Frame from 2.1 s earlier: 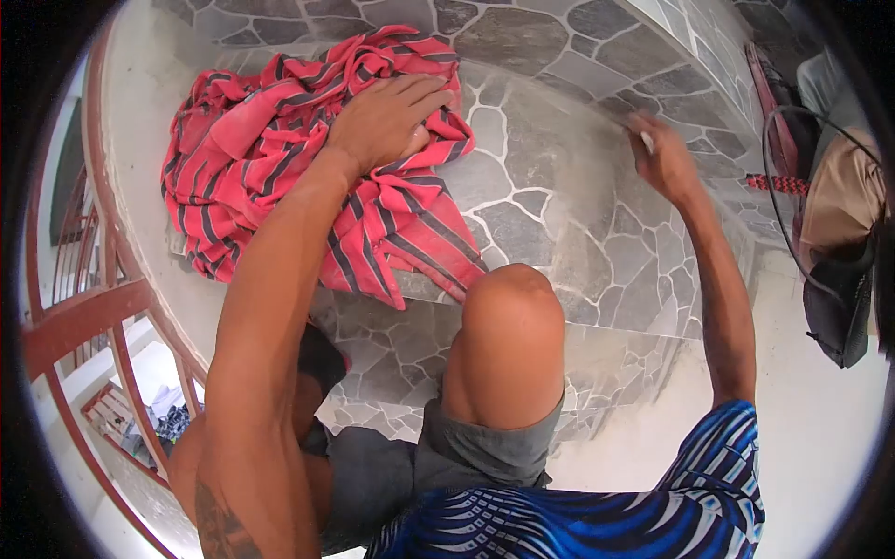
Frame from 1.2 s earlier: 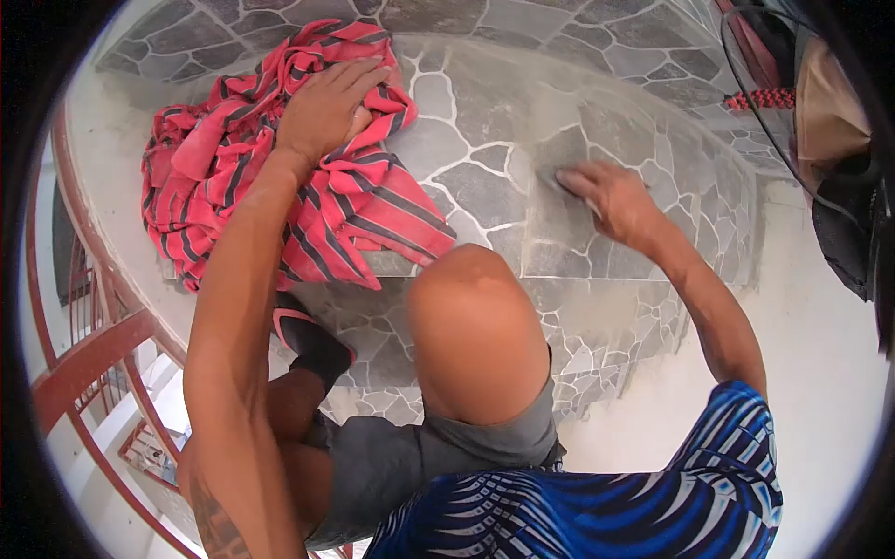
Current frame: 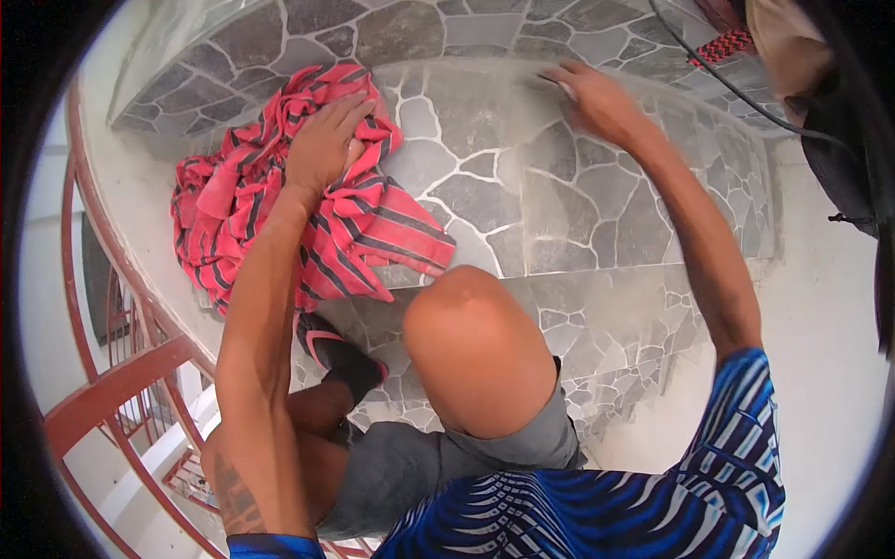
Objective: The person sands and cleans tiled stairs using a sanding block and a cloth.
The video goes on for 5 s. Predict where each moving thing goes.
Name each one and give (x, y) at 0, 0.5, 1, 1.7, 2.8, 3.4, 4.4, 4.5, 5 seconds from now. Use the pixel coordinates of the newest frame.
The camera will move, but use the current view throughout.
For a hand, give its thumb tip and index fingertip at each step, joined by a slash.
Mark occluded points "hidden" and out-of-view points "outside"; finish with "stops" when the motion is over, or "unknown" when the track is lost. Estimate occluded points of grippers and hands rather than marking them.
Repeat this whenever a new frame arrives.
red striped cloth: (305, 193) (312, 187) (545, 149) (399, 160) (372, 174) (338, 187) (297, 203) (296, 203) (289, 200)
dark sanding block: (557, 89) (672, 255) (695, 286) (689, 218) (580, 160) (578, 163) (517, 125) (520, 104) (526, 92)
left hand: (356, 140)/(370, 101) (419, 91)/(382, 76) (655, 150)/(657, 138) (525, 118)/(517, 73) (521, 161)/(512, 113) (428, 157)/(413, 113) (377, 165)/(362, 121) (378, 164)/(367, 117) (380, 140)/(376, 99)
right hand: (575, 104)/(543, 79) (670, 267)/(663, 233) (697, 291)/(696, 268) (673, 244)/(687, 207) (595, 176)/(587, 144) (584, 176)/(579, 150) (491, 110)/(493, 107) (496, 101)/(499, 96) (500, 88)/(518, 83)

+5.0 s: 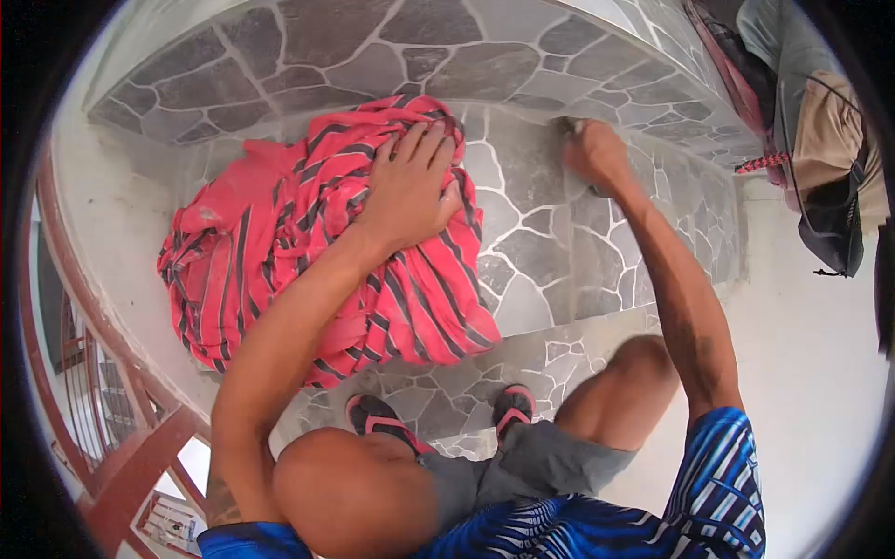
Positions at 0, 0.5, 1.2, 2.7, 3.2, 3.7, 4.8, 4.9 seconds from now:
red striped cloth: (330, 245) (332, 231) (351, 226) (346, 225) (344, 226) (350, 227) (344, 222) (344, 221)
dark sanding block: (580, 151) (544, 162) (614, 173) (599, 163) (588, 159) (555, 144) (599, 158) (598, 158)
right hand: (558, 144)/(570, 140) (542, 160)/(547, 157) (599, 143)/(614, 157) (587, 136)/(600, 144) (573, 148)/(584, 139) (530, 145)/(535, 142) (587, 132)/(606, 137) (588, 132)/(606, 138)

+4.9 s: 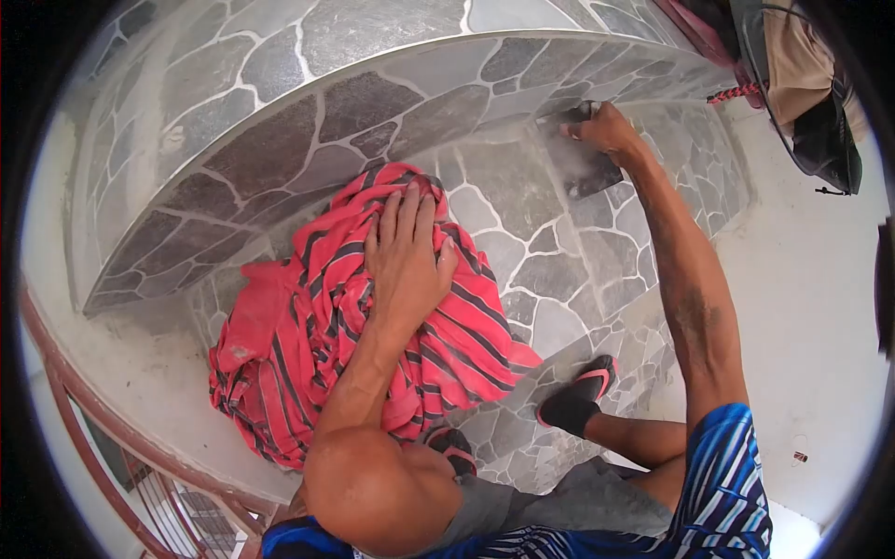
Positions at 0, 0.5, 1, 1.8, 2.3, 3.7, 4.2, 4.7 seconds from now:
red striped cloth: (364, 316) (365, 318) (365, 317) (365, 318) (365, 319) (382, 319) (388, 324) (393, 328)
dark sanding block: (579, 151) (574, 158) (584, 156) (577, 159) (574, 157) (557, 196) (573, 264) (658, 276)
right hand: (561, 131)/(580, 125) (560, 135)/(573, 128) (564, 133)/(576, 125) (565, 133)/(582, 132) (557, 133)/(572, 132) (513, 190)/(519, 178) (544, 240)/(550, 230) (662, 282)/(663, 258)

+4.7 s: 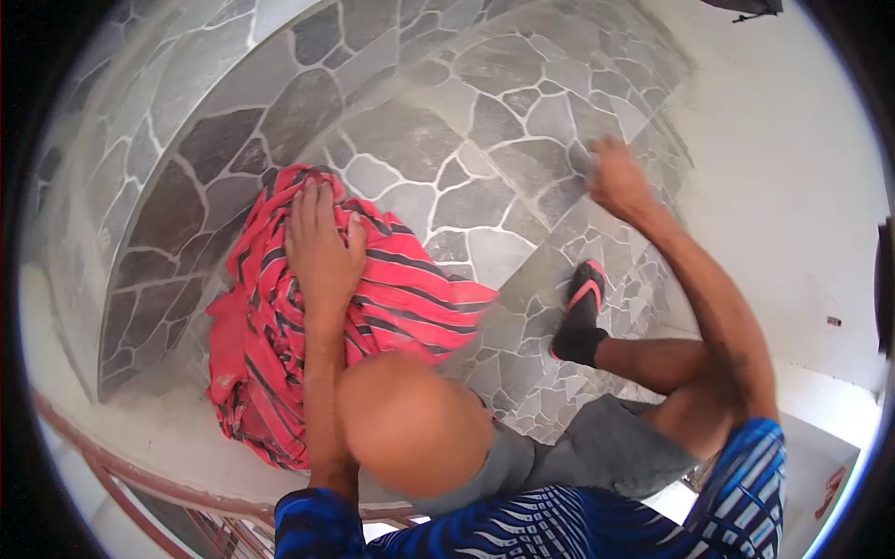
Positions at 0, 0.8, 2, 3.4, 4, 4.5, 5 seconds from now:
red striped cloth: (333, 310) (435, 157) (299, 351) (445, 175) (435, 196) (438, 184) (424, 202)
dark sanding block: (593, 168) (758, 257) (760, 257) (746, 264) (747, 256) (757, 258) (738, 280)
left hand: (351, 218)/(323, 182) (572, 97)/(567, 88) (289, 363)/(262, 374) (481, 138)/(456, 83) (487, 113)/(466, 60) (488, 120)/(478, 57) (430, 150)/(407, 90)
right hand: (599, 172)/(591, 147) (759, 269)/(753, 226) (766, 262)/(757, 234) (761, 270)/(752, 243) (756, 270)/(756, 238) (765, 276)/(760, 244) (748, 295)/(745, 265)

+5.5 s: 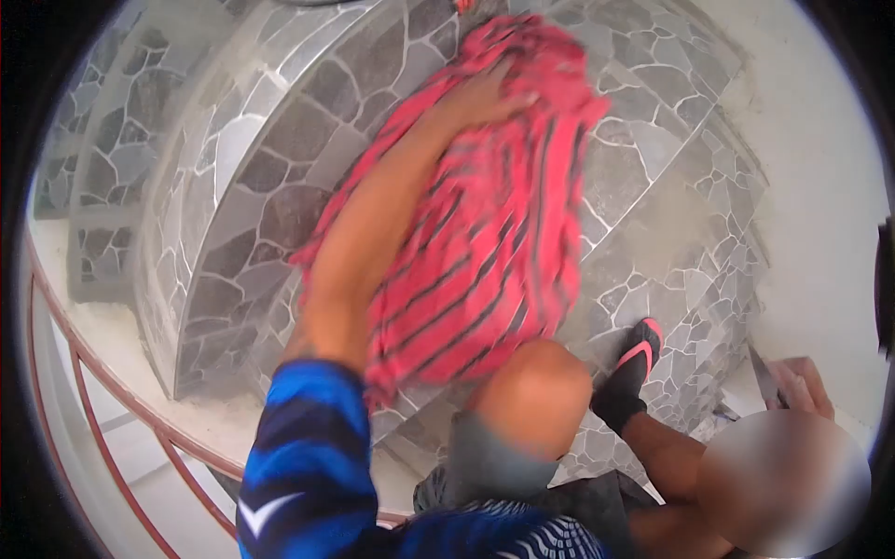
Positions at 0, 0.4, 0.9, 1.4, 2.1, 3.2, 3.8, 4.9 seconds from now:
red striped cloth: (461, 210) (431, 266) (446, 225) (457, 248) (451, 322) (436, 266) (439, 270) (463, 258)
dark sanding block: (766, 380) (741, 388) (769, 380) (759, 385) (763, 386) (753, 389) (684, 387) (711, 404)
left hand: (532, 103)/(505, 58) (439, 195)/(407, 143) (514, 123)/(489, 71) (455, 173)/(432, 121) (489, 297)/(478, 265) (441, 209)/(437, 179) (450, 197)/(446, 174) (493, 204)/(479, 162)
right hand: (780, 410)/(781, 372) (758, 412)/(754, 376) (776, 397)/(776, 361) (769, 414)/(769, 378) (772, 400)/(775, 366) (764, 400)/(763, 363) (692, 400)/(680, 360) (721, 416)/(706, 381)

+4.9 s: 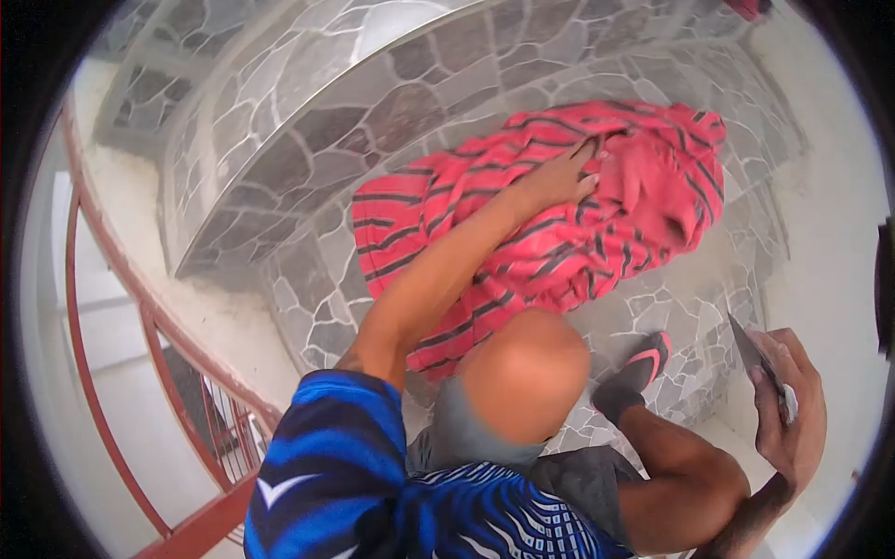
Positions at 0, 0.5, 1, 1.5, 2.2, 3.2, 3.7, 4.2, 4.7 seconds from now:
red striped cloth: (545, 217) (384, 286) (546, 200) (418, 261) (427, 241) (866, 336) (819, 164) (540, 175) (664, 82)
dark sanding block: (759, 366) (763, 350) (772, 377) (776, 384) (755, 451) (745, 517) (746, 498) (786, 451) (792, 434)
left hand: (591, 178)/(586, 140) (323, 251)/(306, 254) (613, 128)/(594, 106) (365, 228)/(354, 220) (414, 191)/(395, 178) (873, 287)/(866, 289) unknown
right hand: (762, 381)/(761, 344) (774, 359)/(767, 329) (776, 391)/(774, 356) (780, 396)/(788, 370) (762, 451)/(765, 445) (756, 506)/(749, 505) (753, 483)/(748, 480) (792, 438)/(785, 438) (796, 426)/(789, 426)

